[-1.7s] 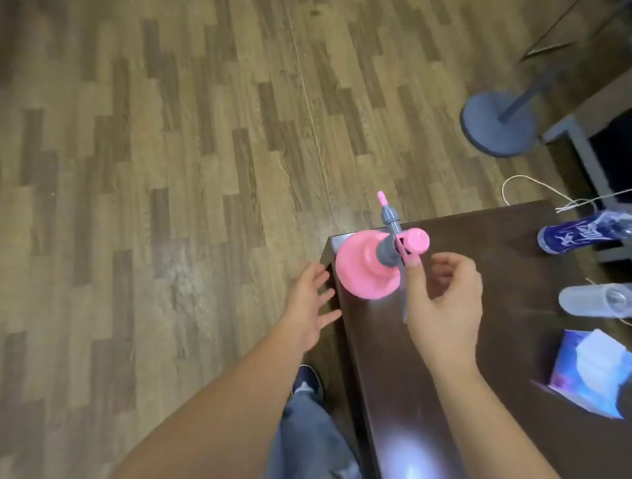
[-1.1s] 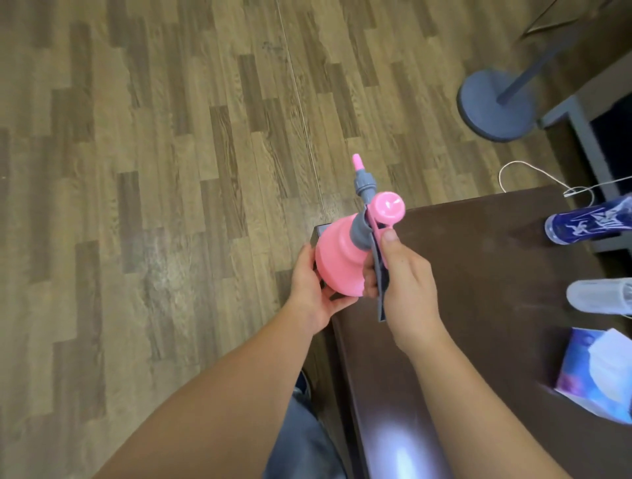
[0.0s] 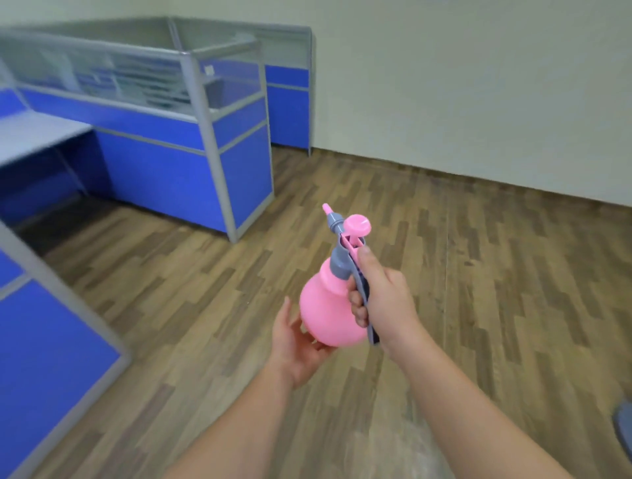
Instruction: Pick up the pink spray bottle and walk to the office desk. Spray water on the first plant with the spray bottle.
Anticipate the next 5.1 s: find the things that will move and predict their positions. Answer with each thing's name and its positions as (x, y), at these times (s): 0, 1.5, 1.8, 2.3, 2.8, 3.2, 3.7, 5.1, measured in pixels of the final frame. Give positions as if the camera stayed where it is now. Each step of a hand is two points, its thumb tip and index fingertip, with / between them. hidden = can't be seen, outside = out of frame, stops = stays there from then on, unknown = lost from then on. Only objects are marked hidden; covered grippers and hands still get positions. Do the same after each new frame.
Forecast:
pink spray bottle: (337, 291) (69, 104) (23, 94) outside outside outside outside outside
left hand: (292, 300)/(320, 307) (56, 141)/(81, 142) (14, 132)/(40, 131) outside outside outside outside outside
right hand: (360, 247)/(351, 291) (47, 56)/(66, 89) outside/(20, 80) outside outside outside outside outside

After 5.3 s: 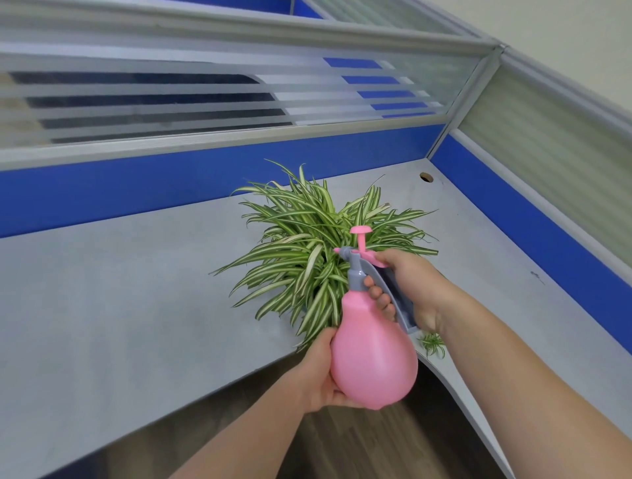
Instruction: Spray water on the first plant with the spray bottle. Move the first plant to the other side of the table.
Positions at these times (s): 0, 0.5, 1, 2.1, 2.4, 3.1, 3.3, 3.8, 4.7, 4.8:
pink spray bottle: (371, 338) (382, 335) (380, 335) (194, 310) (157, 317) (147, 318) (149, 318) stops
left hand: (346, 330)/(362, 345) (357, 326)/(372, 344) (356, 326)/(368, 343) (155, 317)/(175, 322) (125, 318)/(147, 319) (118, 328)/(132, 323) (123, 335)/(128, 331) (211, 356)/(228, 357) (265, 305)/(285, 302) (267, 302)/(286, 300)
right hand: (367, 255)/(365, 284) (386, 251)/(384, 282) (387, 253)/(383, 282) (171, 270)/(172, 293) (127, 292)/(136, 322) (132, 302)/(134, 324) (133, 295)/(137, 323) (257, 251)/(246, 266) (402, 310)/(388, 308) (400, 305)/(387, 303)

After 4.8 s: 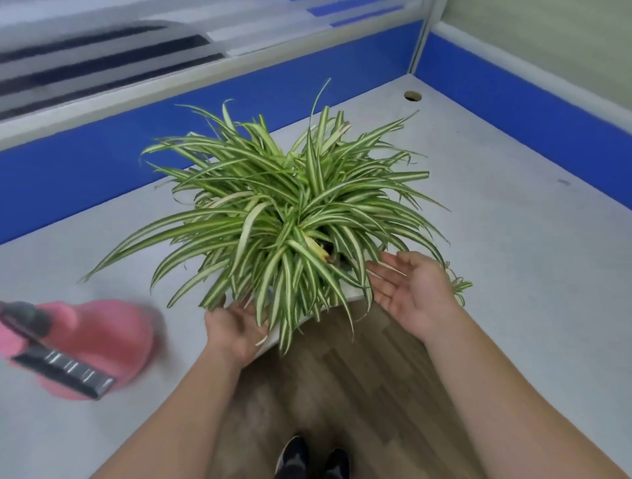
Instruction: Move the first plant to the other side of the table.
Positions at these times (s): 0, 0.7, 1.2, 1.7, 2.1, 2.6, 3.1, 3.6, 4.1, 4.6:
bushy potted spider plant: (291, 215) (313, 207) (421, 197) (566, 225) outside outside outside outside outside outside
left hand: (232, 288)/(257, 279) (248, 273)/(279, 263) (329, 249)/(365, 251) (434, 257)/(472, 266) (549, 289)/(596, 308) outside outside outside outside outside
right hand: (394, 257)/(377, 258) (428, 253)/(395, 255) (528, 265)/(484, 258) outside/(624, 303) outside outside outside outside outside outside

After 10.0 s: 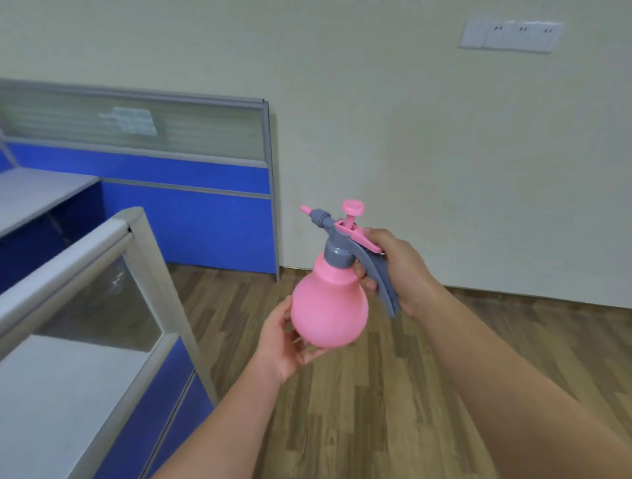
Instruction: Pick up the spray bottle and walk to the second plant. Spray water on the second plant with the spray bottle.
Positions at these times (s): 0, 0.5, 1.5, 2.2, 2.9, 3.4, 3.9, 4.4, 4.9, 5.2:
pink spray bottle: (332, 288) (271, 198) (107, 170) outside outside outside outside outside outside outside
left hand: (296, 299)/(307, 308) (252, 218)/(261, 225) (89, 205)/(101, 214) outside outside outside outside outside outside outside
right hand: (364, 232)/(347, 248) (282, 153)/(276, 170) (90, 128)/(96, 149) outside outside outside outside outside outside outside

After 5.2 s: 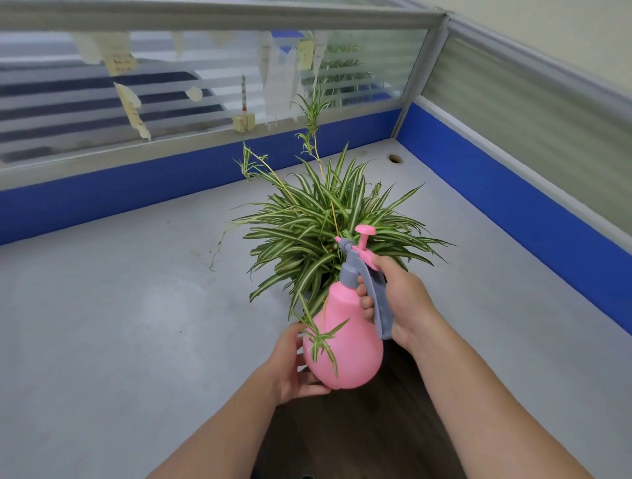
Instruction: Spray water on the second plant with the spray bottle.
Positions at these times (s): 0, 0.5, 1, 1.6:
pink spray bottle: (345, 321) (294, 325) (177, 328) (135, 324)
left hand: (307, 324)/(324, 344) (262, 330)/(273, 334) (156, 336)/(175, 336) (118, 335)/(135, 335)
right hand: (365, 254)/(352, 280) (310, 272)/(298, 298) (176, 306)/(183, 323) (126, 310)/(144, 325)

